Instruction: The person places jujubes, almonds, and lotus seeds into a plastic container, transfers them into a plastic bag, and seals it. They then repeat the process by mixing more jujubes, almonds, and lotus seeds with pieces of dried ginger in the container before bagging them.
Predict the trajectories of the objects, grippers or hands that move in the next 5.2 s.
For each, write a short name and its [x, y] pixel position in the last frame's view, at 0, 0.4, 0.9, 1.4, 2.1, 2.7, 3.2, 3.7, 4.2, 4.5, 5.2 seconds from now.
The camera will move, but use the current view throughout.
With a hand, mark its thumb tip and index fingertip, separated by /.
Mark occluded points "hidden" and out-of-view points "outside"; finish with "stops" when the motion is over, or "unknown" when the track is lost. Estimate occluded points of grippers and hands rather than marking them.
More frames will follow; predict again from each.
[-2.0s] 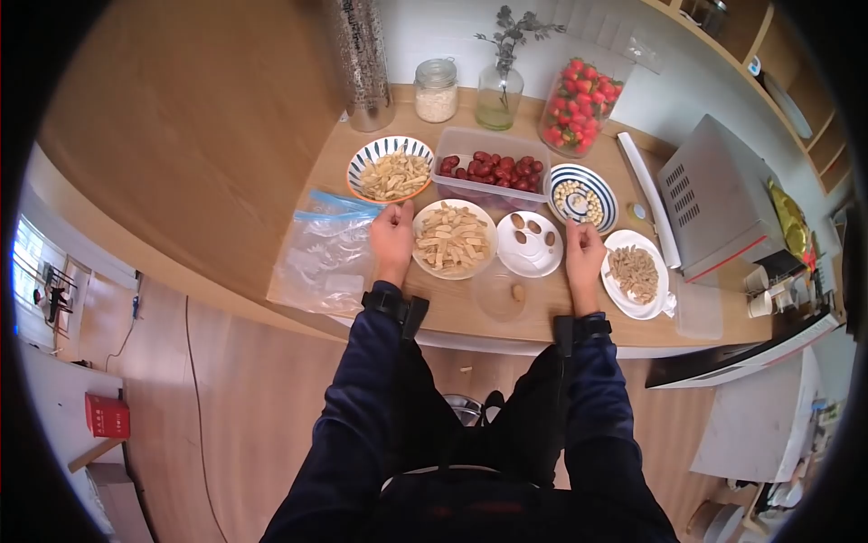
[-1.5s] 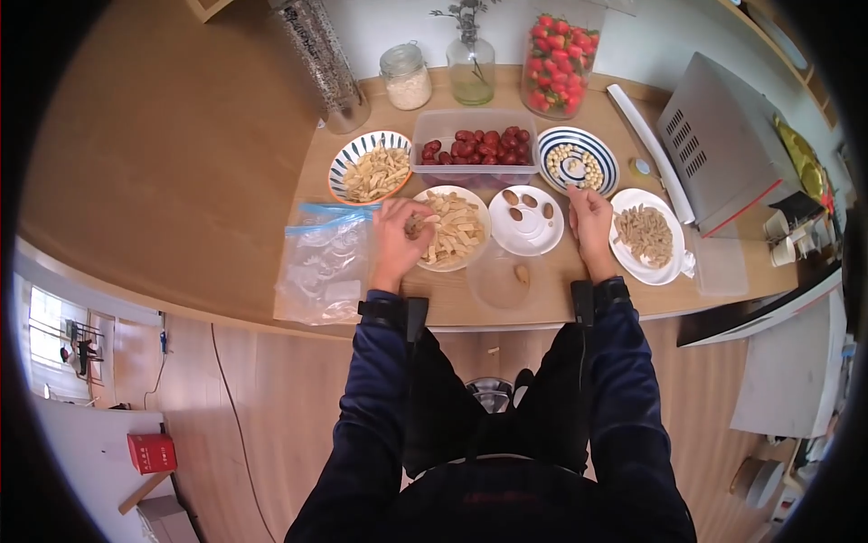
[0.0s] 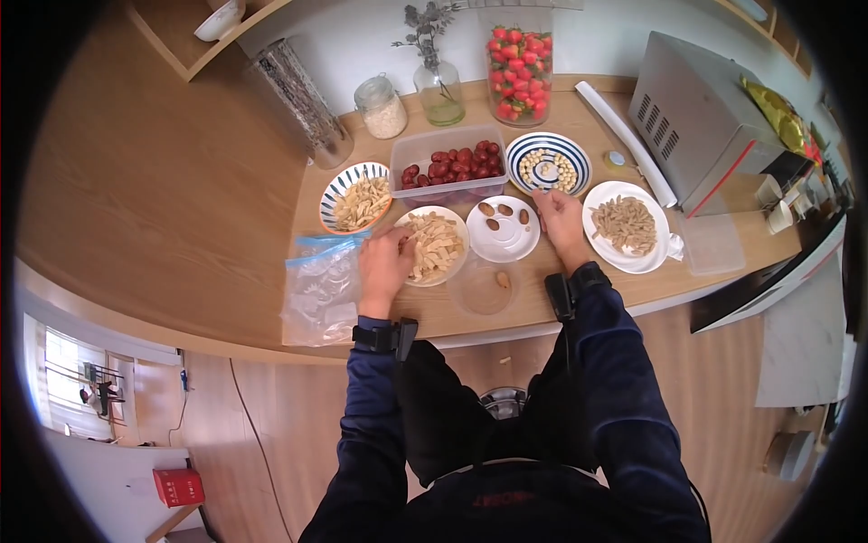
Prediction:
few flat dried ginger slices: [411, 240] [458, 258] [483, 286] [483, 286] [483, 286] [483, 286] [483, 286] [483, 286] [483, 286] [483, 286] hidden
few pale dried root strips: hidden hidden hidden [361, 200] [400, 200] [491, 288] [491, 288] [491, 288] [491, 288] [491, 288] hidden
handful of red jujubes: hidden hidden hidden hidden hidden hidden [413, 176] [429, 172] [441, 170] [424, 160] [482, 294]
left hand: [413, 244]/[410, 237] [464, 265]/[467, 245] [373, 200]/[363, 188] [360, 212]/[360, 194] [399, 201]/[395, 193] [465, 235]/[467, 224] [358, 186]/[340, 169] [438, 185]/[447, 157] [442, 178]/[445, 166] [432, 163]/[434, 159] [493, 262]/[487, 240]

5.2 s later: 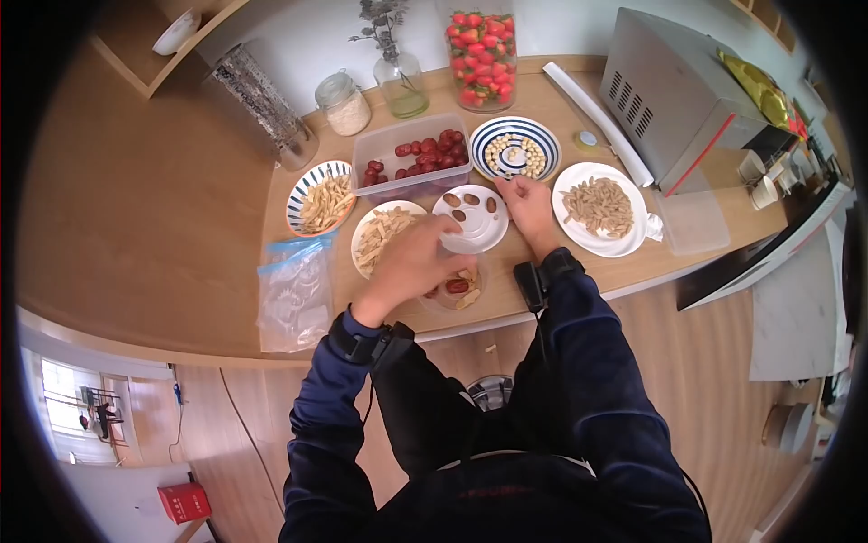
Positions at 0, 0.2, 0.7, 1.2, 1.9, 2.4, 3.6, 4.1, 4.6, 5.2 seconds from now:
handful of lotus seeds: hidden hidden hidden hidden [509, 147] [520, 151] [474, 200] [455, 265] stops
left hand: [458, 256]/[450, 233] [366, 187]/[356, 182] [319, 228]/[325, 249] [319, 228]/[327, 248] [324, 229]/[331, 247] stops
right hand: [497, 181]/[505, 198] [498, 179]/[506, 200] [497, 182]/[506, 201] [498, 183]/[507, 204] [498, 152]/[497, 143] [508, 152]/[507, 150] [457, 215]/[450, 212] [457, 231]/[447, 208] [571, 186]/[585, 180] [578, 170]/[592, 181]

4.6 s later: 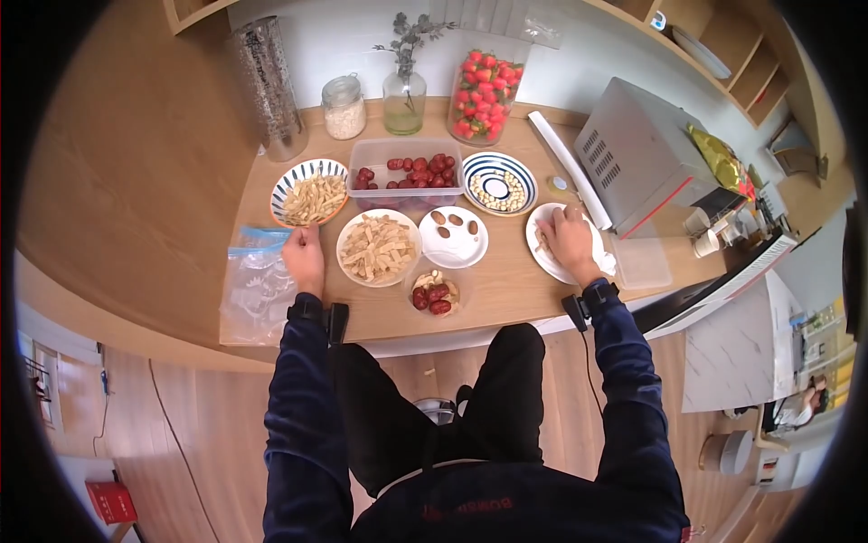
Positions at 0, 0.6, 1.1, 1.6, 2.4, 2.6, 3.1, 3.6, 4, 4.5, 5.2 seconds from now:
clear zip bag with blue seal: [259, 289] [259, 289] [259, 289] [259, 289] [259, 289] [259, 289] [259, 289] [259, 289] [259, 289] [280, 283] [308, 328]
pinch of tan almond slivers: [549, 228] [552, 225] [566, 202] [431, 241] [426, 249] [429, 278] stops
left hand: [312, 222]/[313, 241] [313, 222]/[314, 241] [313, 222]/[314, 240] [313, 222]/[315, 239] [313, 223]/[315, 240] [313, 222]/[315, 240] [314, 222]/[316, 240] [313, 223]/[314, 241] [314, 224]/[318, 243] [278, 248]/[267, 237] [303, 323]/[296, 311]
right hand: [544, 220]/[556, 217] [552, 208]/[561, 219] [564, 196]/[566, 208] [423, 240]/[440, 245] [412, 246]/[425, 249] [408, 252]/[421, 249] [455, 214]/[457, 219] [487, 211]/[489, 231] [484, 212]/[490, 227] [484, 213]/[490, 226] [482, 222]/[484, 240]

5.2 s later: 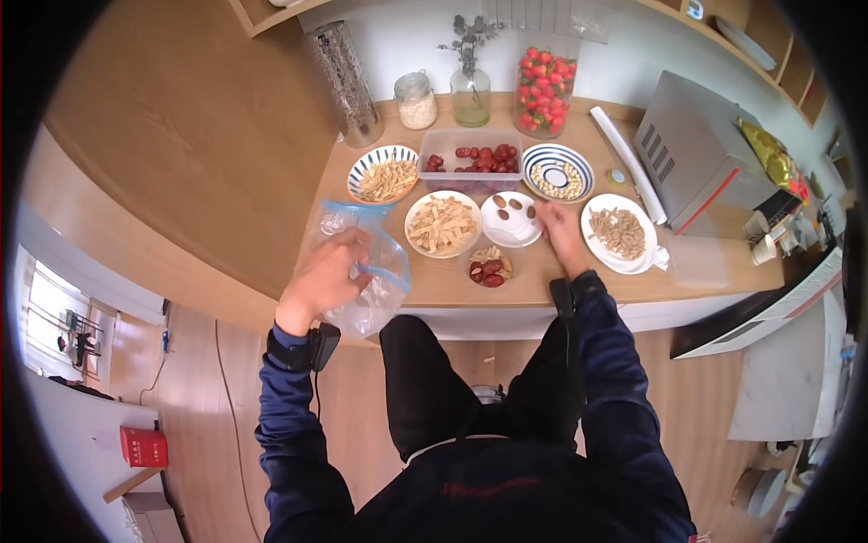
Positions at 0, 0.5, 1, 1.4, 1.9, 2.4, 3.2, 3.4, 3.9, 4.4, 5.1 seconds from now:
small round clear plastic container: [488, 267] [488, 267] [516, 250] [527, 239] [508, 229] [556, 221] [515, 245] [506, 250] [488, 260] stops
clear zip bag with blue seal: [369, 282] [406, 306] [454, 305] [472, 295] [481, 267] [444, 252] [403, 259] [419, 286] [511, 306] [487, 288] [491, 244]
handful of red jujubes: [486, 271] [486, 271] [516, 263] [513, 249] [486, 299] [450, 288] [418, 299] [434, 327] [527, 326] [464, 320] [474, 274]
left hand: [365, 276]/[360, 265] [402, 307]/[400, 292] [456, 314]/[449, 296] [482, 302]/[473, 282] [496, 273]/[490, 262] [451, 264]/[439, 256] [412, 283]/[395, 270] [402, 287]/[370, 255] [454, 293]/[447, 280] [484, 260]/[470, 249] [465, 197]/[447, 197]
right hand: [537, 206]/[539, 223] [530, 245]/[525, 254] [538, 226]/[556, 236] [518, 238]/[561, 225] [498, 259]/[536, 217] [569, 211]/[582, 208] [441, 261]/[447, 229] [459, 275]/[468, 262] [578, 285]/[588, 280] [504, 267]/[510, 243] [481, 201]/[482, 187]

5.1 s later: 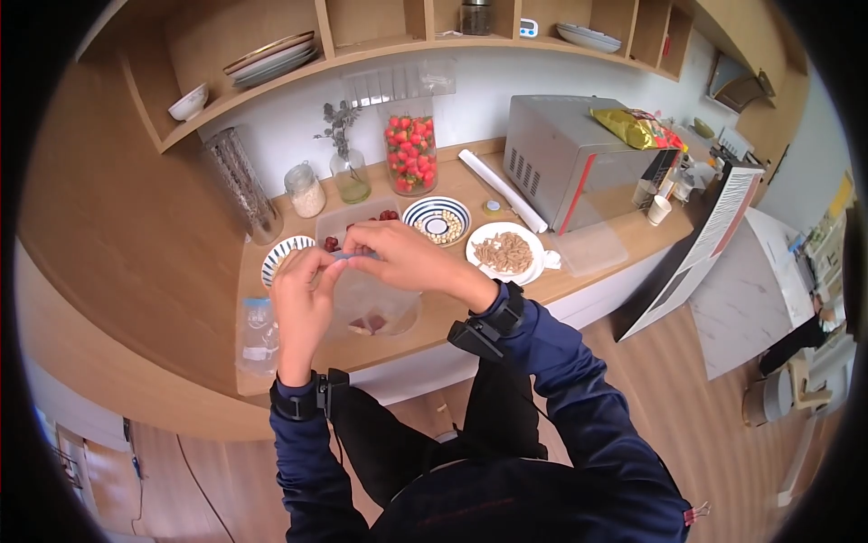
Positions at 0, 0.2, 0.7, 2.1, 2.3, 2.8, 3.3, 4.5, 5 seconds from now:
clear zip bag with blue seal: [372, 296] [372, 294] [364, 293] [341, 319] [324, 327] [222, 314] [224, 326] stops
handful of red jujubes: [368, 323] [368, 324] [366, 319] [353, 350] [345, 358] hidden hidden [249, 334] [249, 334]
left hand: [341, 266]/[328, 269] [346, 259]/[333, 262] [341, 257]/[331, 259] [324, 310]/[297, 291] [303, 305]/[291, 303] [207, 292]/[199, 294] [264, 327]/[253, 313] [293, 289]/[300, 309] [297, 290]/[301, 310]
right hand: [354, 265]/[353, 255] [358, 260]/[360, 249] [352, 257]/[353, 243] [352, 266]/[356, 260] [382, 231]/[390, 241] [433, 258]/[435, 272] [435, 261]/[437, 275] [428, 245]/[434, 263] [428, 246]/[433, 261]

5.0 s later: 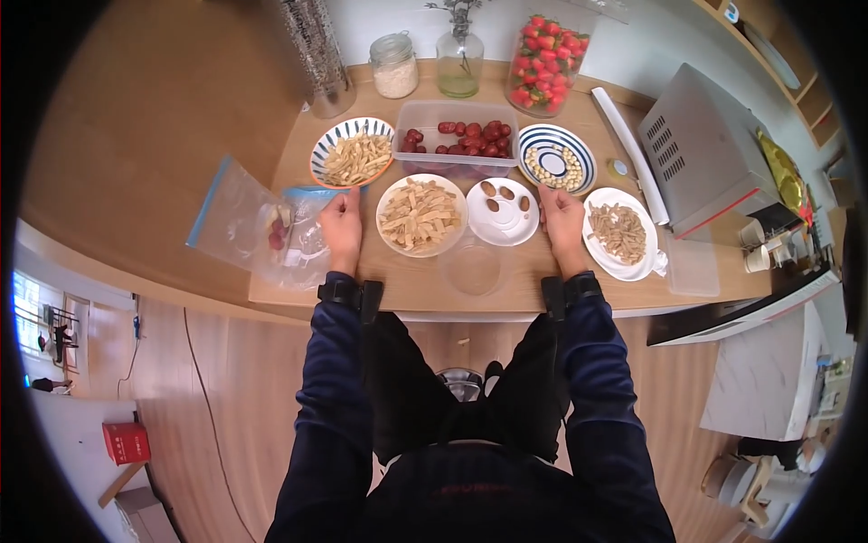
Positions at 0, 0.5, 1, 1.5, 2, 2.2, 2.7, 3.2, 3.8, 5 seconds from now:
few flat dried ginger slices: hidden hidden [394, 220] [395, 210] [430, 215] [462, 236] [470, 275] stops
few pale dried root strips: hidden hidden hidden hidden hidden hidden [360, 151] [345, 159] [419, 177] [479, 263]
left hand: [354, 188]/[353, 214] [366, 192]/[362, 206] [398, 226]/[397, 210] [394, 207]/[392, 205] [444, 217]/[443, 208] [471, 242]/[475, 230] [364, 148]/[356, 135] [339, 163]/[341, 160] [404, 182]/[407, 174] [346, 184]/[354, 195]

